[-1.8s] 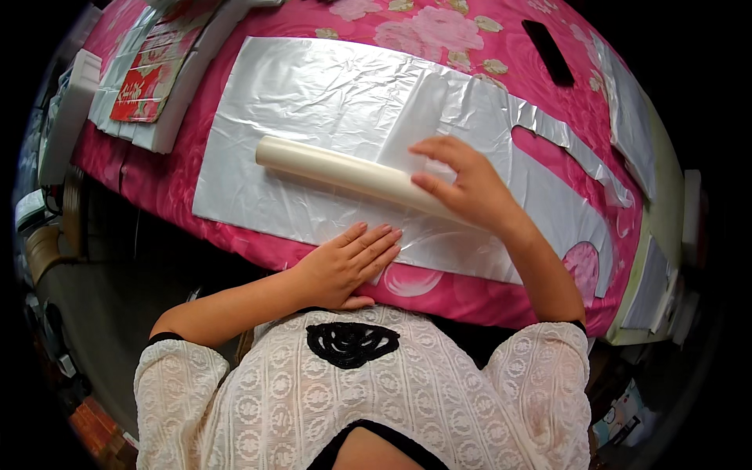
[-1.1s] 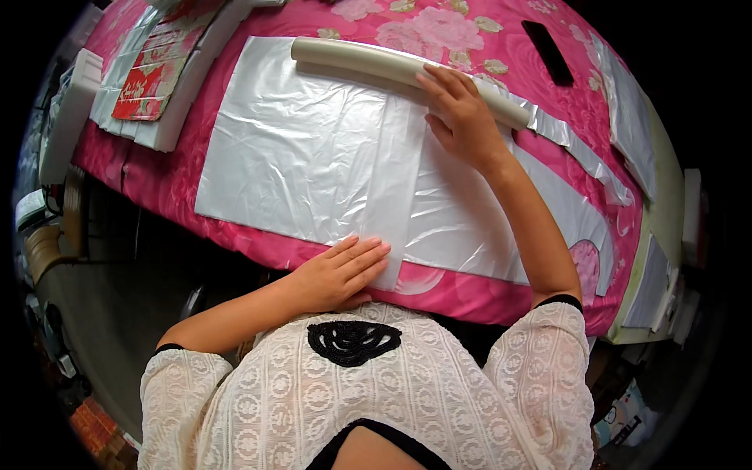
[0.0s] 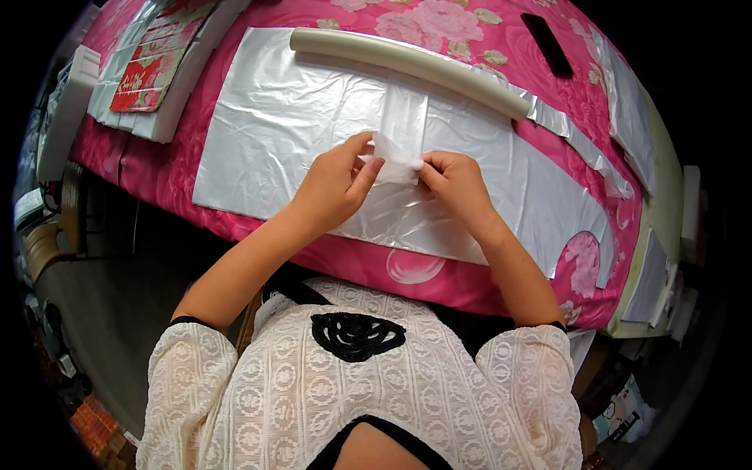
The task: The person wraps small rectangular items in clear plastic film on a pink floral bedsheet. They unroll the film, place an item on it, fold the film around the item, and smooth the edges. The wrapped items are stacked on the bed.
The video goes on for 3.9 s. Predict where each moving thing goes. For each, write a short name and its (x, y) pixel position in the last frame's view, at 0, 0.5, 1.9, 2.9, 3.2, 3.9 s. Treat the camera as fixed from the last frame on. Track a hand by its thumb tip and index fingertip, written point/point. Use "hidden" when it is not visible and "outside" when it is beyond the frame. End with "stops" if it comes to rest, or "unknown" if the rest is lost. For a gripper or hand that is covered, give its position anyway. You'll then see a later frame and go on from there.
translucent plastic apron: (399, 153) (401, 142) (395, 159) (380, 158) (279, 257) (388, 7)
left hand: (379, 173)/(378, 137) (396, 216)/(397, 161) (371, 160)/(362, 118) (312, 264)/(321, 256) (298, 275)/(302, 268) (285, 254)/(281, 223)
right hand: (418, 163)/(415, 169) (414, 167)/(428, 133) (412, 164)/(418, 181) (338, 179)/(346, 130) (272, 279)/(257, 248) (408, 16)/(416, 14)

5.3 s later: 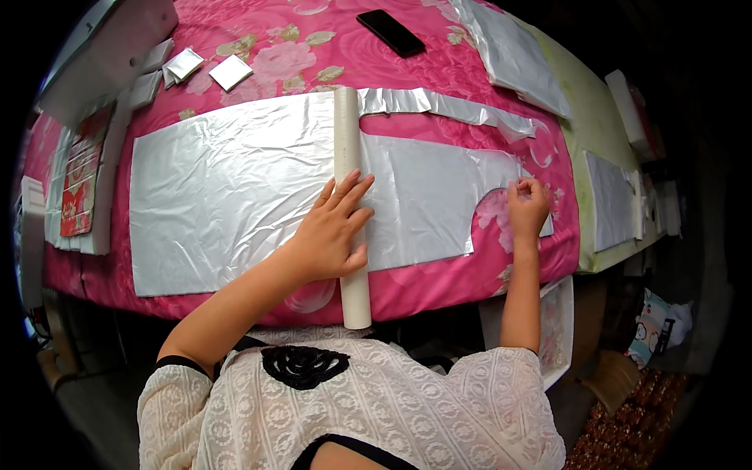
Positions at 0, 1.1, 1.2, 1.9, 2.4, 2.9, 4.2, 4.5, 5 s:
white plastic tube: (350, 206) (362, 205) (362, 205) (355, 204) (355, 204) (355, 204) (212, 219) (184, 229) (156, 235)
translucent plastic apron: (317, 188) (289, 190) (283, 190) (298, 184) (299, 177) (315, 165) (202, 210) (174, 211) (150, 211)
left hand: (360, 244)/(369, 208) (181, 195)/(185, 166) (243, 204)/(250, 167) (338, 221)/(332, 179) (336, 223)/(331, 180) (294, 177)/(318, 162) (132, 249)/(130, 231) (160, 313)/(151, 292) (177, 326)/(167, 301)
right hand: (511, 184)/(518, 187) (365, 308)/(384, 304) (367, 307)/(385, 304) (364, 105)/(352, 115) (543, 103)/(530, 93) (369, 118)/(358, 81) (195, 324)/(174, 313) (194, 240)/(171, 216) (136, 218)/(150, 160)

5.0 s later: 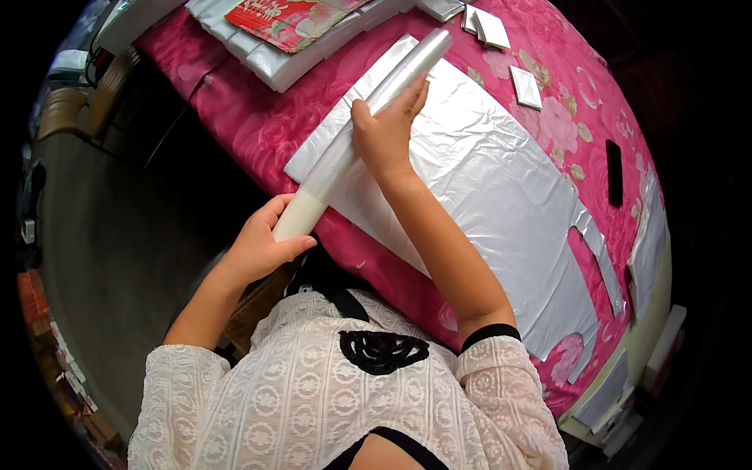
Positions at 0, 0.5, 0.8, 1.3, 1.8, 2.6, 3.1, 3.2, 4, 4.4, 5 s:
white plastic tube: (358, 135) (429, 179) (418, 234) (408, 243) (369, 262) (471, 236) (471, 236) (471, 236) (507, 205) (497, 236) (517, 155)
translucent plastic apron: (378, 112) (462, 160) (443, 216) (439, 227) (483, 217) (502, 219) (490, 214) (492, 216) (486, 225) (487, 214) (472, 233)
left hand: (314, 242)/(310, 201) (386, 250)/(380, 227) (367, 284)/(369, 287) (351, 306)/(357, 293) (304, 317)/(313, 305) (441, 280)/(480, 259) (428, 322)/(460, 271) (430, 322)/(461, 271) (438, 329)/(463, 277) (438, 333)/(464, 286) (410, 319)/(442, 304)
right hand: (359, 102)/(422, 72) (438, 153)/(450, 144) (524, 170)/(520, 163) (515, 189)/(505, 188) (565, 191)/(561, 192) (556, 170)/(558, 165) outside outside (520, 235)/(534, 210) (519, 267)/(529, 238) (523, 191)/(530, 164)

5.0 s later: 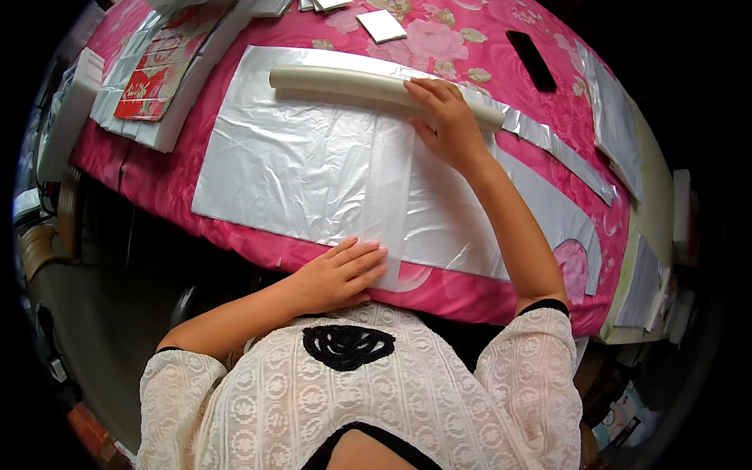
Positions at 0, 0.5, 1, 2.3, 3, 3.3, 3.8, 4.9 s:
translucent plastic apron: (388, 188) (389, 210) (388, 207) (396, 168) (387, 207) (381, 186) (386, 182) (368, 174)
left hand: (366, 297)/(386, 270) (365, 294)/(373, 275) (357, 236)/(384, 207) (373, 202)/(379, 191) (367, 248)/(384, 218) (371, 204)/(352, 163) (385, 210)/(382, 158) (307, 277)/(315, 280)
right hand: (418, 122)/(405, 92) (406, 237)/(383, 214) (407, 224)/(394, 209) (417, 181)/(403, 157) (409, 225)/(400, 215) (400, 188)/(409, 204) (398, 182)/(411, 202) (335, 201)/(342, 155)

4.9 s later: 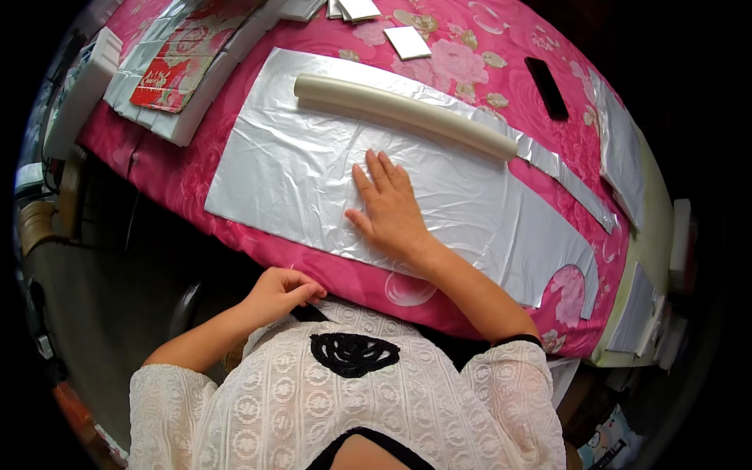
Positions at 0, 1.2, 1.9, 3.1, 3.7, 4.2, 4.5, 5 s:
white plastic tube: (409, 112) (409, 112) (454, 204) (478, 231) stops
translucent plastic apron: (384, 190) (412, 41) stops
translucent plastic apron: hidden (386, 181) (386, 181) (416, 210) (417, 210) (415, 208) (395, 189) (403, 186)
left hand: (314, 285)/(321, 288) (298, 273)/(302, 254) (448, 265)/(465, 210) (423, 238)/(422, 224) (440, 247)/(432, 243) (419, 228)/(413, 232) (319, 163)/(316, 166) (372, 162)/(392, 136)
right hand: (347, 212)/(357, 168) (428, 54)/(444, 50) (476, 251)/(488, 222) (418, 321)/(420, 272) (495, 267)/(496, 265) (534, 311)/(535, 307) (435, 323)/(449, 326) (440, 325)/(448, 325)

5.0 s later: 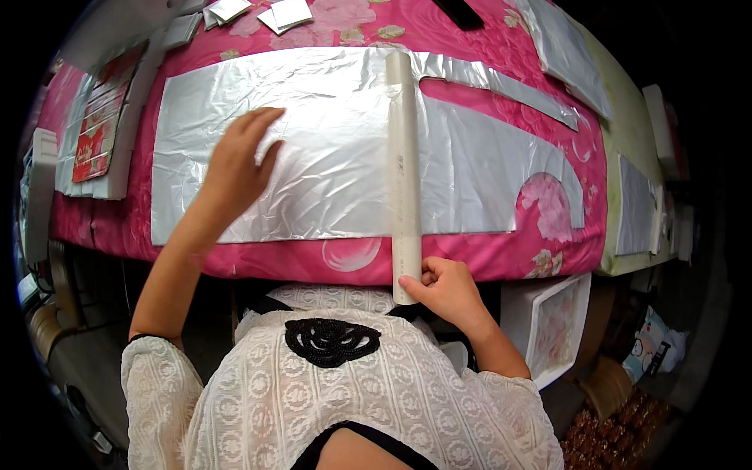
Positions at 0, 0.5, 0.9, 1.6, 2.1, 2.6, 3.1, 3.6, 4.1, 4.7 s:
white plastic tube: (404, 174) (400, 172) (400, 172) (400, 172) (400, 172) (400, 172) (400, 172) (400, 172) (400, 172) (284, 166)
translucent plastic apron: (335, 153) (336, 148) (333, 142) (340, 140) (339, 128) (327, 146) (334, 140) (341, 141) (328, 146) (277, 145)
left hand: (270, 140)/(277, 109) (377, 181)/(379, 136) (374, 181)/(375, 137) (371, 182)/(376, 135) (345, 148)/(341, 126) (304, 168)/(307, 151) (310, 178)/(314, 161) (285, 166)/(286, 148) (173, 176)/(168, 161) (121, 198)/(114, 183)
right hand: (406, 282)/(418, 279) (404, 187)/(412, 204) (426, 56)/(414, 59) (601, 83)/(596, 72) (340, 188)/(355, 80) (332, 128)/(272, 91) (331, 105)/(316, 88) (542, 31)/(542, 32) (466, 146)/(474, 115) (246, 271)/(219, 245)

